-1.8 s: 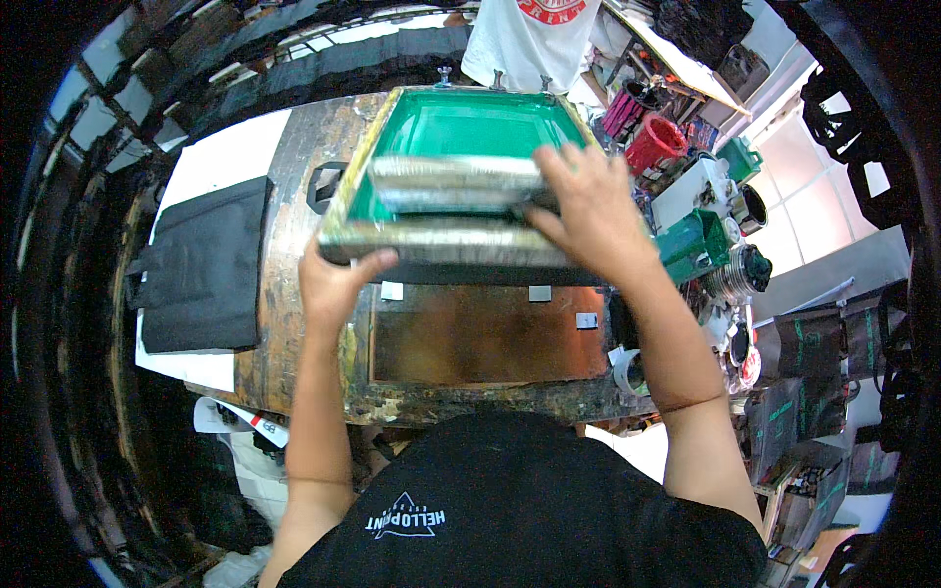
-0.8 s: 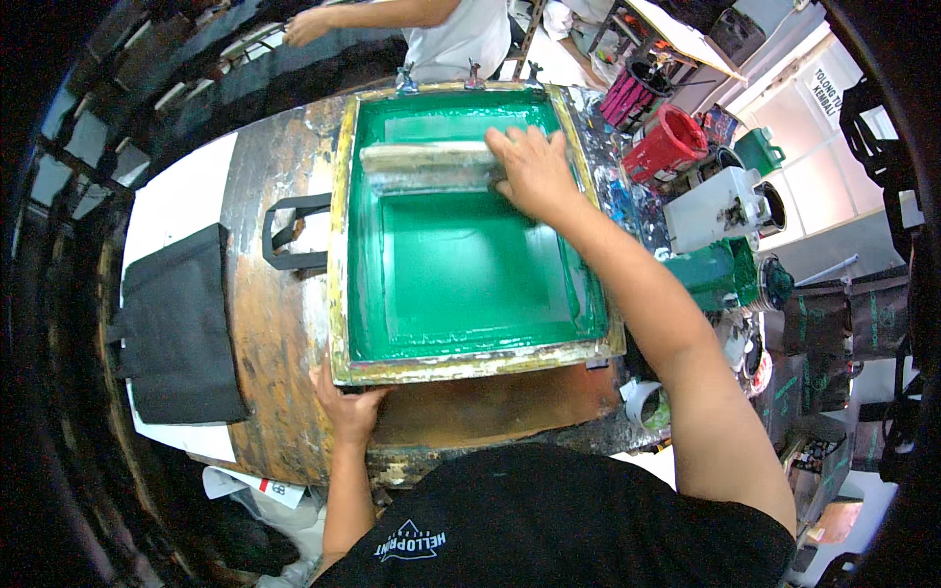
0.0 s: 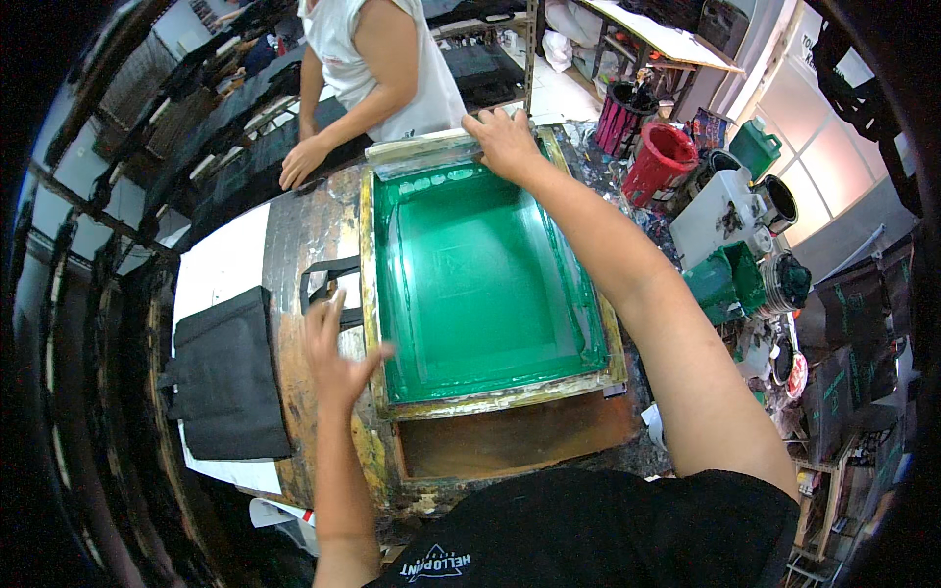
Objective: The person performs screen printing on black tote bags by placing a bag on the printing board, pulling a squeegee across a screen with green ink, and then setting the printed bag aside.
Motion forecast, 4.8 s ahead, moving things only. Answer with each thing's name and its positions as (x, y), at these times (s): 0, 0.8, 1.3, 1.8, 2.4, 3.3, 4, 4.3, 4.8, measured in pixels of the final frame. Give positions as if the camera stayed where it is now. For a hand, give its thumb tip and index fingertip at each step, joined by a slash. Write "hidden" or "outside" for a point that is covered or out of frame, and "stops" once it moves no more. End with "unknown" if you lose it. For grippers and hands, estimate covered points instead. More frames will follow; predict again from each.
screen printing frame with green mesh: (482, 279) (482, 279) (482, 279) (482, 279) (480, 277) (394, 149) (394, 144) (425, 132) (420, 134)
wooden squeegee: (438, 150) (458, 181) (476, 316) (484, 354) (479, 350) (322, 115) (366, 87) (389, 57) (375, 68)
black tote bag: (326, 282) (326, 282) (326, 282) (326, 282) (326, 282) (472, 274) (158, 226) stops
left hand: (395, 349)/(344, 297) (444, 190)/(404, 190) (468, 326)/(423, 325) (455, 400)/(398, 354) (369, 398)/(322, 375) (336, 324)/(331, 309) (248, 413)/(223, 396) (273, 428)/(249, 412) (259, 397)/(257, 390)
right hand: (485, 149)/(466, 125) (491, 181)/(475, 160) (527, 310)/(512, 298) (534, 364)/(520, 338) (504, 376)/(525, 328) (379, 44)/(485, 51) (397, 40)/(509, 49) (489, 31)/(454, 6) (449, 56)/(477, 9)

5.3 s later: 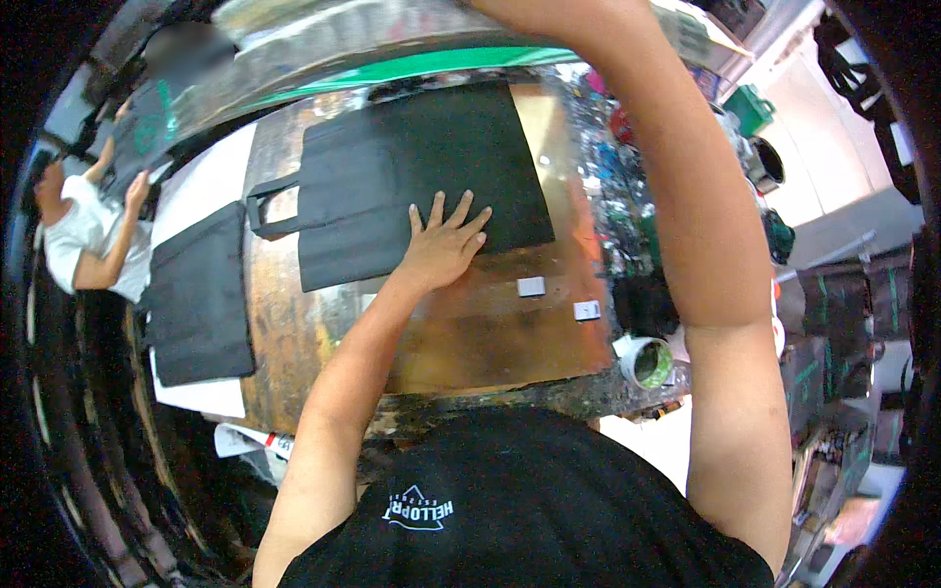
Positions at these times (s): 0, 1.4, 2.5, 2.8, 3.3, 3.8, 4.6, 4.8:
screen printing frame with green mesh: (368, 47) (385, 190) (462, 206) (462, 199) (456, 183) stops
wooden squeegee: hidden (390, 122) (434, 120) (426, 77) (428, 71) (435, 80) (447, 207) (455, 261)
black tote bag: (419, 179) (303, 200) stops
left hand: (480, 239)/(483, 212) (316, 241)/(288, 207) (385, 345)/(336, 309) (384, 342)/(336, 313) (370, 228)/(327, 181) (430, 87)/(394, 82) (440, 220)/(394, 214) (448, 273)/(399, 266)
right hand: outside (489, 135)/(507, 76) (483, 128)/(467, 93) (465, 87)/(453, 54) (474, 77)/(460, 47) (471, 80)/(462, 64) (493, 207)/(485, 192) (506, 262)/(494, 242)

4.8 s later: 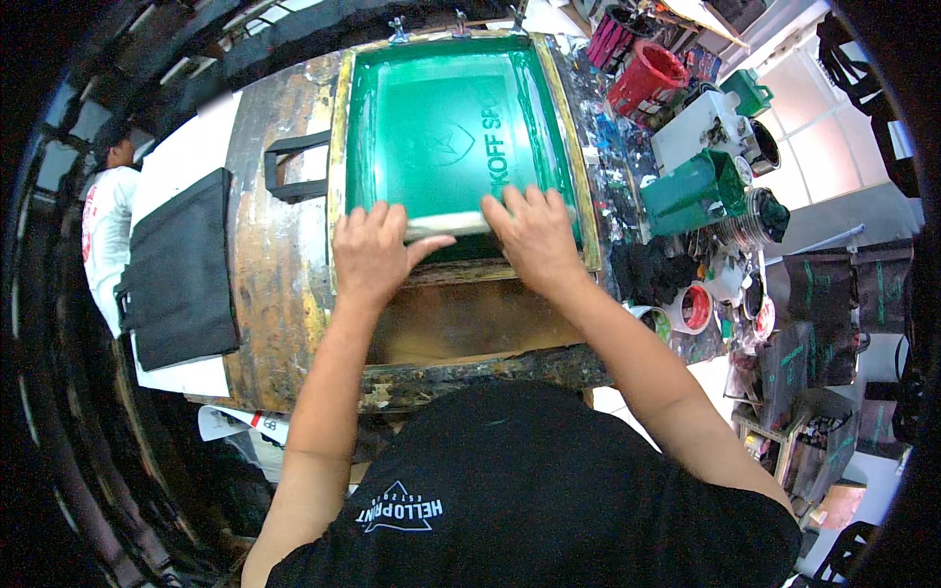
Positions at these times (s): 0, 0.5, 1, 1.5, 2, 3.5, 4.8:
screen printing frame with green mesh: (459, 150) (459, 150) (434, 140) (417, 91) (415, 11) stops
wooden squeegee: (453, 223) (451, 232) (456, 236) (409, 29) outside stops
black tote bag: (296, 168) (296, 168) (296, 168) (296, 168) (296, 168) (368, 136) (83, 179)
left hand: (445, 235)/(394, 228) (404, 279)/(341, 231) (379, 294)/(336, 262) (314, 156)/(225, 152) (370, 290)/(320, 267) (202, 152)/(203, 135) unknown
right hand: (504, 226)/(493, 204) (500, 252)/(499, 219) (497, 255)/(503, 222) (478, 44)/(531, 5) outside outside outside

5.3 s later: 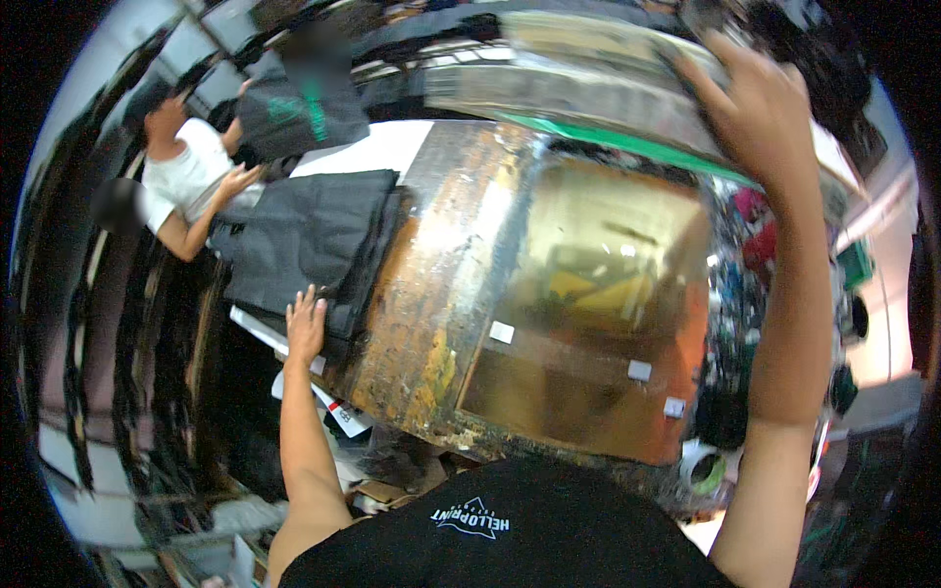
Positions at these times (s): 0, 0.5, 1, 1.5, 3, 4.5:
screen printing frame with green mesh: (610, 115) (655, 139) (654, 145) (644, 145) (603, 244) (602, 264)
wooden squeegee: (615, 51) (618, 51) (592, 55) (562, 62) (597, 292) (611, 141)
black tote bag: (312, 243) (442, 242) (621, 256) (616, 269) (465, 215) (465, 215)
left hand: (324, 303)/(313, 292) (497, 299)/(486, 287) (641, 378)/(657, 320) (652, 394)/(661, 330) (513, 354)/(468, 301) (501, 369)/(467, 327)
right hand: (694, 74)/(686, 36) (658, 48)/(701, 71) (649, 42)/(699, 88) (647, 36)/(704, 81) (635, 326)/(644, 282) (632, 164)/(634, 129)

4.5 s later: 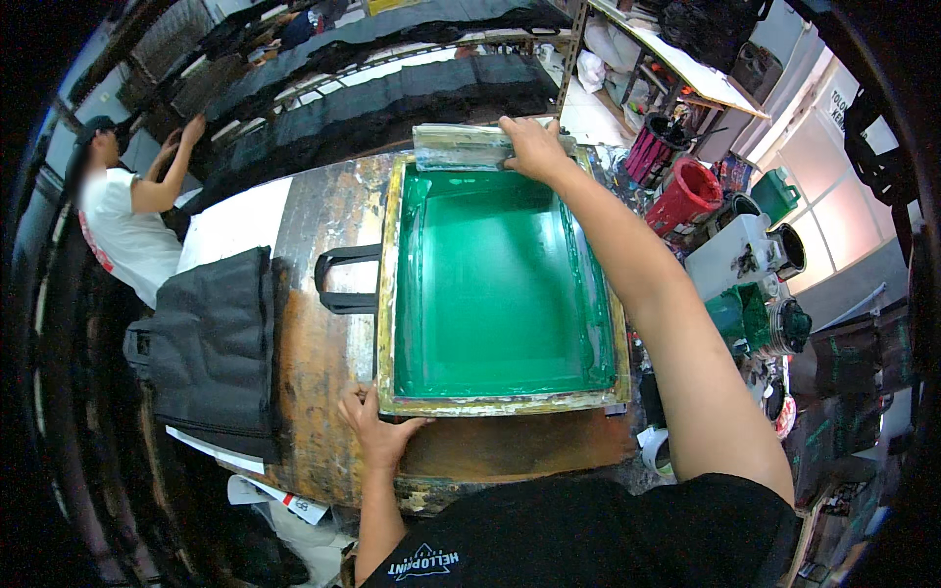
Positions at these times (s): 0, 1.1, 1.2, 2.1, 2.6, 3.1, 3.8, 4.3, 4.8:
screen printing frame with green mesh: (497, 282) (507, 286) (507, 286) (507, 286) (507, 286) (507, 279) (489, 155) (457, 142) (469, 135)
wooden squeegee: (478, 147) (490, 165) (489, 174) (502, 369) (493, 382) (494, 373) (468, 87) (437, 67) (449, 56)
black tote bag: (346, 279) (346, 279) (346, 279) (346, 279) (346, 279) (346, 279) (346, 279) (491, 284) (309, 280)
left hand: (427, 418)/(379, 389) (478, 181)/(436, 169) (478, 190)/(434, 178) (487, 384)/(436, 372) (436, 410)/(385, 368) (401, 401)/(352, 371) (394, 351)/(339, 323) (359, 300)/(353, 280) (189, 297)/(187, 282)
right hand: (505, 165)/(500, 127) (524, 177)/(529, 164) (526, 185)/(530, 171) (552, 367)/(552, 353) (539, 390)/(533, 368) (539, 386)/(533, 354) (515, 78)/(570, 64) (508, 63)/(558, 38) (522, 53)/(570, 28)

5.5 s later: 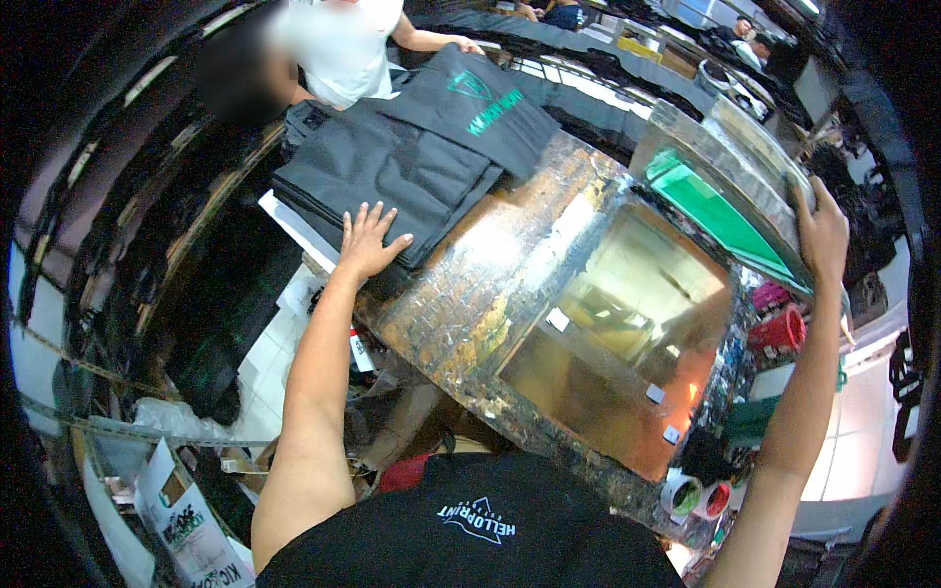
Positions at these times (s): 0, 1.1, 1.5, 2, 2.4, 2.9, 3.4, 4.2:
screen printing frame with green mesh: (720, 209) (725, 190) (722, 189) (717, 187) (714, 191) (718, 191) (724, 202) (657, 288)
wooden squeegee: (762, 150) (758, 134) (760, 135) (760, 125) (759, 116) (757, 138) (754, 155) (636, 325)
black tote bag: (385, 176) (440, 161) (618, 262) (657, 285) (657, 307) (651, 301) (656, 288) (656, 288)
left hand: (409, 240)/(390, 209) (470, 197)/(469, 181) (654, 343)/(651, 317) (614, 395)/(632, 345) (642, 419)/(655, 375) (645, 422)/(650, 378) (655, 338)/(648, 286) (556, 351)/(541, 283)
right hand: (796, 187)/(813, 177) (794, 162)/(807, 157) (796, 159)/(805, 153) (795, 140)/(801, 173) (797, 141)/(805, 152) (792, 143)/(798, 170) (786, 189)/(803, 188) (664, 362)/(680, 329)

